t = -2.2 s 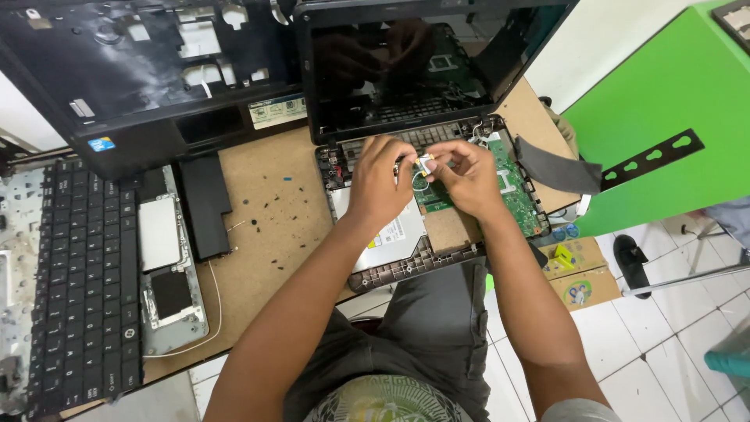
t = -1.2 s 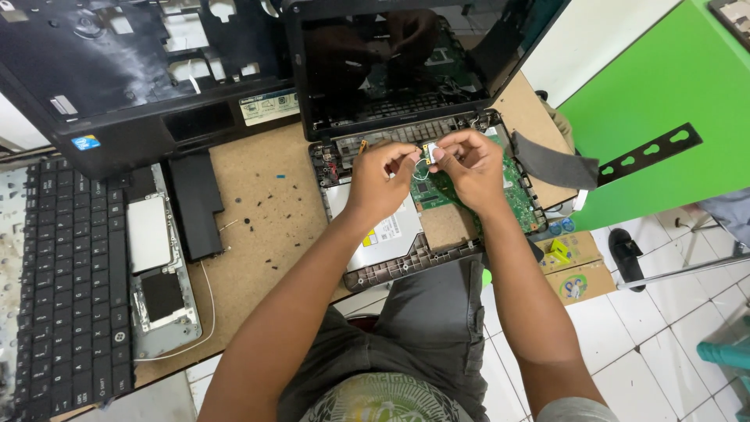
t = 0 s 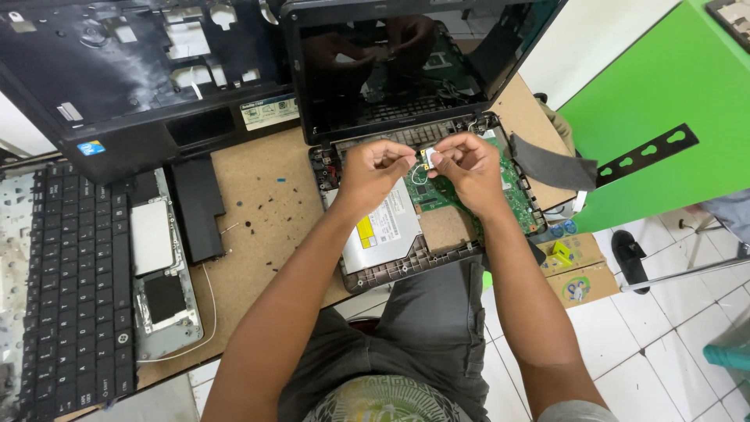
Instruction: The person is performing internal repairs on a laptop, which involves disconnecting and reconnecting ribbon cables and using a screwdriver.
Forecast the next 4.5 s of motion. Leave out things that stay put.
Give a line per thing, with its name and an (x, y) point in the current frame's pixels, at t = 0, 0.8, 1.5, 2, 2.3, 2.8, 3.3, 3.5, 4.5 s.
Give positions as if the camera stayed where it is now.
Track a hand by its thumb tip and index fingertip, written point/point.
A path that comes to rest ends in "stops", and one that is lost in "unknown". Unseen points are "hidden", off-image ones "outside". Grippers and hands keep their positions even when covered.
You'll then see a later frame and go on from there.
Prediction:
left hand: (411, 159)/(414, 150) (406, 160)/(408, 155) (406, 165)/(411, 161) stops

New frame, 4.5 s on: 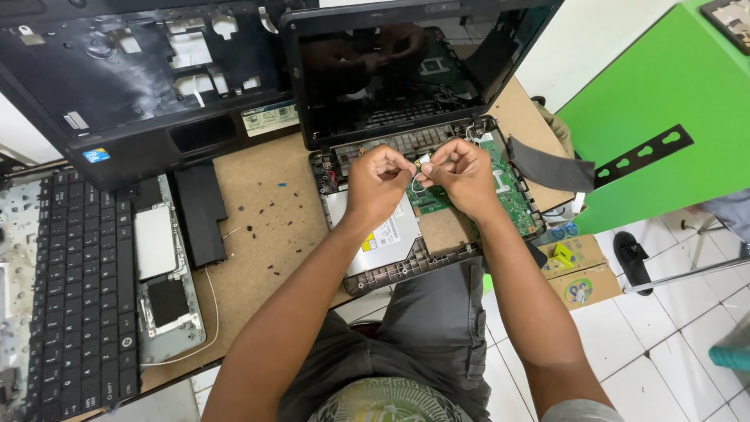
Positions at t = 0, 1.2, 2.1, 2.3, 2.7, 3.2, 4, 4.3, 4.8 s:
left hand: (407, 170)/(408, 167) (406, 170)/(406, 168) (408, 173)/(410, 173) (410, 174)/(410, 173) (409, 173)/(410, 172) (407, 163)/(411, 157) (403, 174)/(419, 172) (417, 177)/(420, 170) (420, 184)/(413, 169)
right hand: (425, 164)/(433, 160) (423, 164)/(431, 156) (423, 168)/(436, 160) (423, 168)/(437, 159) (423, 167)/(440, 158) (439, 147)/(437, 138) (434, 167)/(431, 162) (435, 171)/(431, 164) (442, 159)/(439, 154)

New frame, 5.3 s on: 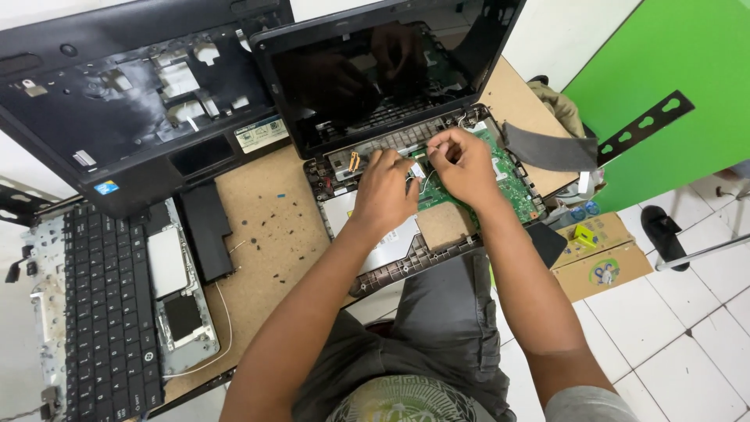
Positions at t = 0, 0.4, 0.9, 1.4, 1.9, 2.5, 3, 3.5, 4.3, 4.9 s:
left hand: (416, 181)/(411, 166) (416, 182)/(411, 165) (416, 181)/(411, 168) (418, 178)/(413, 167) (418, 180)/(413, 165) (417, 177)/(412, 167) (418, 177)/(414, 164) (417, 180)/(414, 167) (410, 208)/(398, 175) (359, 272)/(350, 250)
right hand: (434, 151)/(429, 146) (432, 153)/(428, 148) (431, 154)/(427, 147) (430, 155)/(426, 149) (428, 153)/(425, 147) (485, 172)/(498, 152) (493, 168)/(507, 153) (491, 167)/(502, 155) (504, 165)/(511, 158) (511, 166)/(511, 169)

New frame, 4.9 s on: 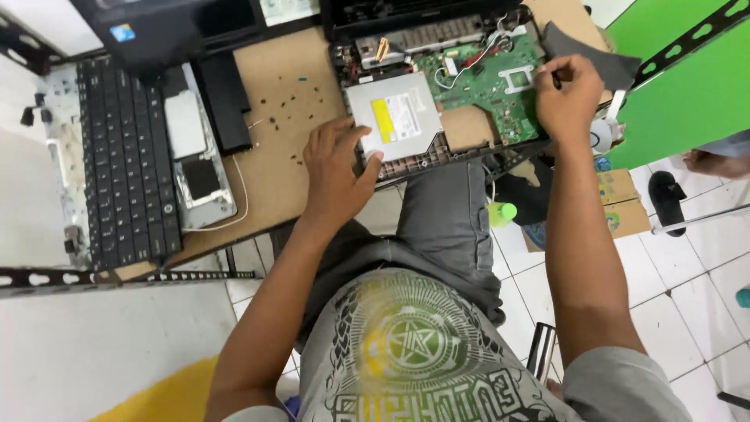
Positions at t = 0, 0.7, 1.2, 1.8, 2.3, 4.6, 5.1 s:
left hand: (378, 156)/(371, 132) (378, 149)/(360, 127) (380, 138)/(366, 123) (373, 137)/(365, 125) (322, 139)/(324, 125) (317, 135)/(308, 122) (316, 128)/(306, 111)

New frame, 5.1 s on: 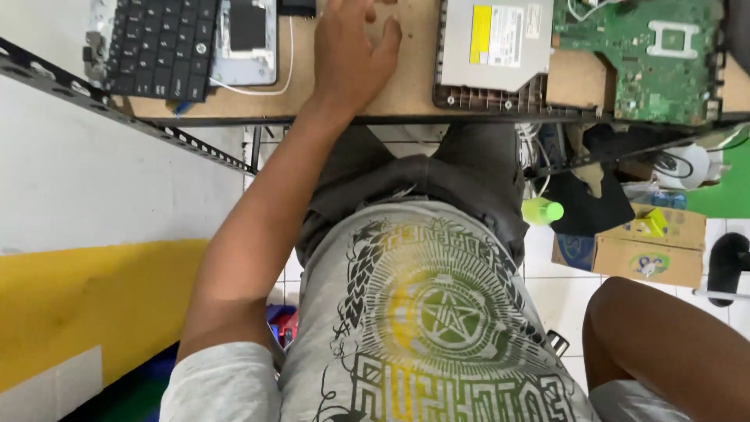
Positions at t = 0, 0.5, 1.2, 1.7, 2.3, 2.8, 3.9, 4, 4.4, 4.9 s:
left hand: (392, 16)/outside (402, 21)/outside outside outside outside outside outside outside outside outside

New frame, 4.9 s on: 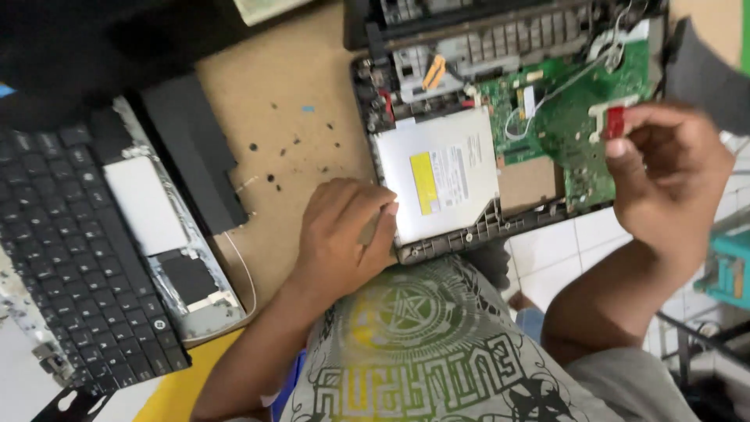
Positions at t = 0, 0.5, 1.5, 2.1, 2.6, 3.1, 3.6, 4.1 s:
red-handled screwdriver: (613, 123) (573, 145) hidden (575, 137) (573, 151) (587, 133) (627, 133) (596, 136)
left hand: (388, 205)/(392, 203) (383, 204)/(388, 202) (410, 232)/(412, 211) (464, 260)/(444, 196) (453, 239)/(431, 181) (454, 243)/(435, 191) (437, 241)/(422, 206) (426, 239)/(411, 206)
right hand: (610, 134)/(622, 123) (642, 158)/(584, 156) (600, 144)/(605, 154) (566, 149)/(608, 107) (576, 167)/(587, 119) (586, 145)/(629, 101) (616, 145)/(670, 117) (583, 150)/(623, 121)

